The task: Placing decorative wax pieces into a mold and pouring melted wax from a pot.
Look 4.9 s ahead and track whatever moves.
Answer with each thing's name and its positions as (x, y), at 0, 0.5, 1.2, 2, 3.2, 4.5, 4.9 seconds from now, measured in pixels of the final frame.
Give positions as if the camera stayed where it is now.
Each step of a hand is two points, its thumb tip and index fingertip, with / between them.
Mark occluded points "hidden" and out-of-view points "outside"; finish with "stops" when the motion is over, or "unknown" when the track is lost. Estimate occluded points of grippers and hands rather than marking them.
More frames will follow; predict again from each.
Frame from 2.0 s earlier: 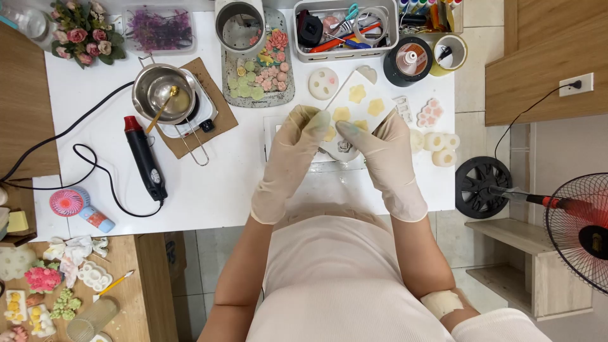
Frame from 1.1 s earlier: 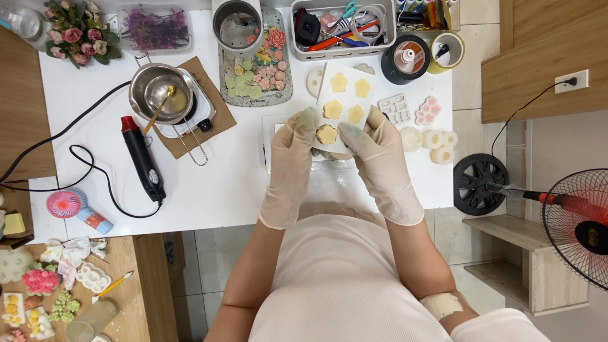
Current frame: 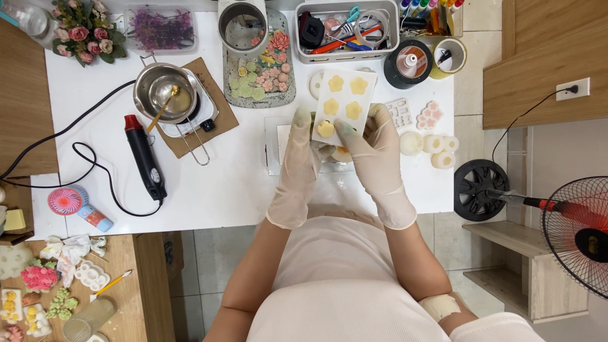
white silicone flower mold: (343, 107) (344, 109) (346, 108) (348, 108) (300, 140) (311, 141) (309, 143)
yellow wax flower: (325, 128) (327, 129) (318, 134) (308, 138) (240, 152) (289, 167) (298, 161)
yellow wax flower: (331, 106) (332, 109) (334, 108) (337, 109) (292, 142) hidden hidden
yellow wax flower: (335, 84) (336, 87) (336, 85) (340, 87) (288, 130) hidden (293, 132)
left hand: (299, 116)/(324, 109) (310, 121)/(320, 114) (328, 125)/(320, 101) (297, 118)/(321, 108) (224, 135)/(261, 118) (279, 146)/(299, 130) (282, 141)/(307, 137)
right hand: (340, 124)/(349, 112) (343, 124)/(350, 114) (341, 127)/(353, 117) (346, 126)/(356, 118) (304, 149)/(312, 125) (296, 174)/(298, 155) (302, 167)/(307, 146)

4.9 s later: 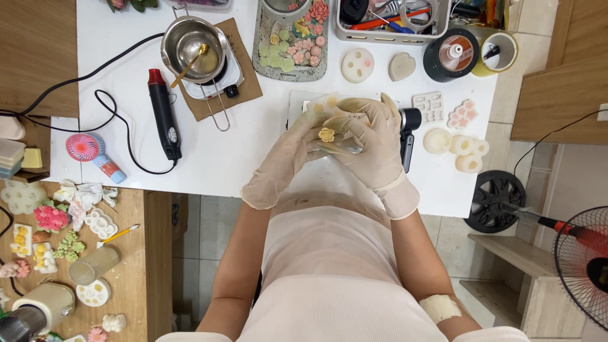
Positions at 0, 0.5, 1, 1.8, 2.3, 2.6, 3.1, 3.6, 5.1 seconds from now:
white silicone flower mold: (331, 122) (322, 113) (296, 117) (299, 105) (299, 105) (299, 105) (299, 105) (299, 105) (315, 108)
yellow wax flower: (326, 135) (321, 128) (270, 99) (253, 30) (251, 29) stops
yellow wax flower: hidden hidden hidden hidden hidden hidden hidden (283, 96) (307, 112)
yellow wax flower: (317, 107) (312, 107) hidden hidden hidden hidden hidden (280, 85) (304, 98)
left hand: (306, 114)/(331, 114) (295, 113)/(321, 119) (233, 83)/(275, 96) (186, 85)/(216, 88) (189, 76)/(219, 77) (189, 75)/(218, 75) (195, 79)/(222, 79) (227, 99)/(237, 93) (273, 87)/(254, 102)
right hand: (322, 145)/(333, 123) (321, 137)/(323, 115) (271, 111)/(268, 87) (253, 40)/(259, 27) (251, 37)/(258, 19) (250, 33)/(243, 22) (258, 36)/(254, 25) (277, 59)/(276, 45) (314, 96)/(318, 67)

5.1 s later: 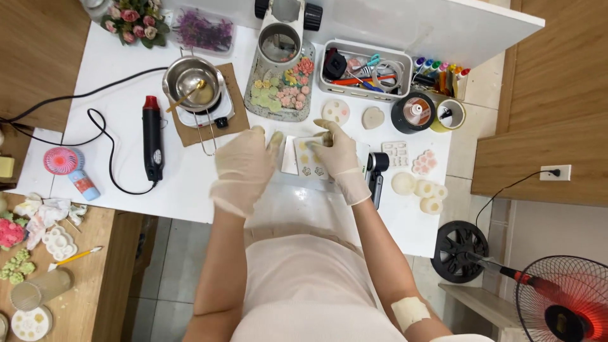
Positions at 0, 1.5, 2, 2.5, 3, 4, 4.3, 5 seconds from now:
white silicone flower mold: (312, 157) (333, 129) (320, 107) (320, 112) (326, 119) (326, 110) (320, 111) (315, 125)
yellow wax flower: (305, 160) (322, 126) (313, 109) (312, 117) (319, 122) (319, 120) (320, 114) (328, 107)
yellow wax flower: (303, 147) (333, 104) (309, 87) (311, 91) (319, 99) (317, 94) (315, 93) (308, 105)
left hand: (281, 136)/(261, 146) (314, 111)/(325, 114) (296, 100)/(308, 92) (289, 108)/(309, 104) (299, 115)/(309, 118) (303, 110)/(315, 124) (303, 109)/(313, 119) (287, 116)/(302, 115)
right hand: (312, 146)/(317, 122) (334, 118)/(342, 92) (332, 112)/(354, 84) (303, 130)/(323, 100) (312, 132)/(330, 109) (315, 132)/(327, 111) (318, 127)/(325, 109) (321, 124)/(340, 90)

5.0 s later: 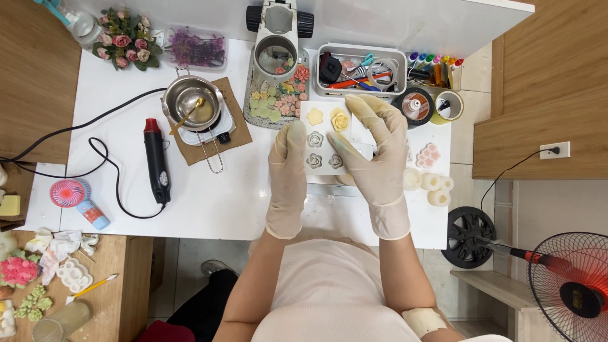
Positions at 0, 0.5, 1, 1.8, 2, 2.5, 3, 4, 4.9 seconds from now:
white silicone flower mold: (326, 138) (306, 140) (286, 140) (299, 152) (306, 166) stops
yellow wax flower: (339, 121) (314, 124) (285, 135) (312, 138) (327, 128) (318, 123) (305, 136) (306, 137) (300, 135)
yellow wax flower: (314, 117) (296, 117) (277, 119) (293, 135) (302, 151) hidden hidden hidden hidden
left hand: (296, 131)/(310, 127) (274, 130)/(292, 123) (255, 130)/(273, 125) (279, 141)/(286, 147) (292, 155)/(294, 160) (296, 141)/(293, 125) (296, 142)/(299, 132) (302, 148)/(302, 135) (289, 144)/(293, 134)
right hand: (332, 137)/(349, 102) (311, 143)/(317, 107) (277, 148)/(283, 120) (315, 135)/(313, 129) (336, 122)/(332, 121) (329, 124)/(326, 118) (311, 133)/(307, 122) (310, 130)/(305, 124) (304, 128)/(299, 124)

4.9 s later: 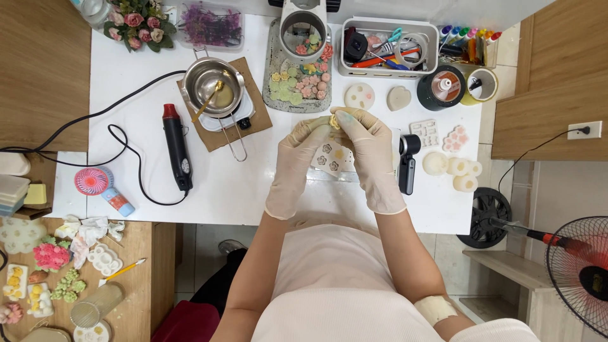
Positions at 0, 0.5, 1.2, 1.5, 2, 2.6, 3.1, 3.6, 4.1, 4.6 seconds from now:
yellow wax flower: (334, 122) (299, 103) (274, 74) (258, 74) (243, 76) (241, 103) (255, 88) (267, 74) (278, 62) (275, 63)
left hand: (324, 131)/(327, 120) (235, 96)/(246, 91) (209, 73)/(204, 60) (229, 79)/(232, 70) (224, 76)/(228, 69) (214, 88)/(207, 80) (219, 83)/(203, 67) (212, 88)/(200, 74) (211, 87)/(199, 72) (215, 90)/(204, 76)
right hand: (342, 116)/(335, 111) (303, 93)/(299, 94) (275, 66)/(273, 68) (259, 65)/(256, 65) (242, 68)/(242, 66) (279, 80)/(284, 73) (279, 143)/(277, 119) (280, 141)/(282, 129) (287, 76)/(289, 64) (289, 67)/(284, 63)

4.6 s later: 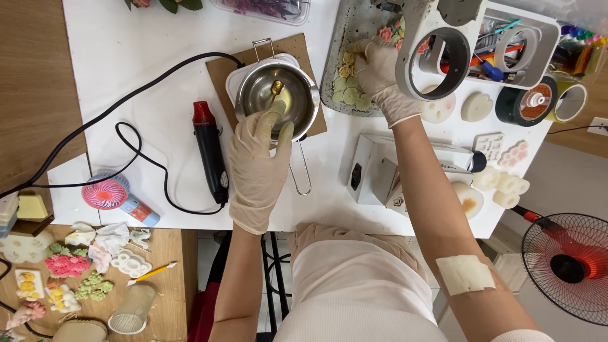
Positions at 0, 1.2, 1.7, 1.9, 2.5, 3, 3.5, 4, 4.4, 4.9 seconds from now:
white silicone flower mold: (399, 200) (399, 200) (419, 195) (417, 196) (486, 219) (598, 296) (575, 286) (588, 306) (574, 307) (558, 293)
yellow wax flower: (414, 176) (414, 176) (415, 174) (409, 175) (468, 188) (567, 250) (548, 245) (550, 268) (534, 270) (522, 246)
left hand: (290, 130)/(278, 112) (372, 186)/(365, 164) (404, 192)/(378, 179) (403, 190)/(376, 177) (474, 220)/(467, 198) (577, 250)/(566, 235) (552, 243)/(561, 225) (593, 270)/(583, 251) (566, 256)/(559, 240) (550, 249)/(546, 218)
right hand: (359, 58)/(353, 49) (426, 143)/(421, 127) (437, 189)/(436, 168) (427, 191)/(425, 173) (499, 192)/(482, 170) outside/(599, 246) (599, 259)/(569, 238) (598, 278)/(574, 245) (592, 291)/(569, 253) (580, 275)/(598, 240)

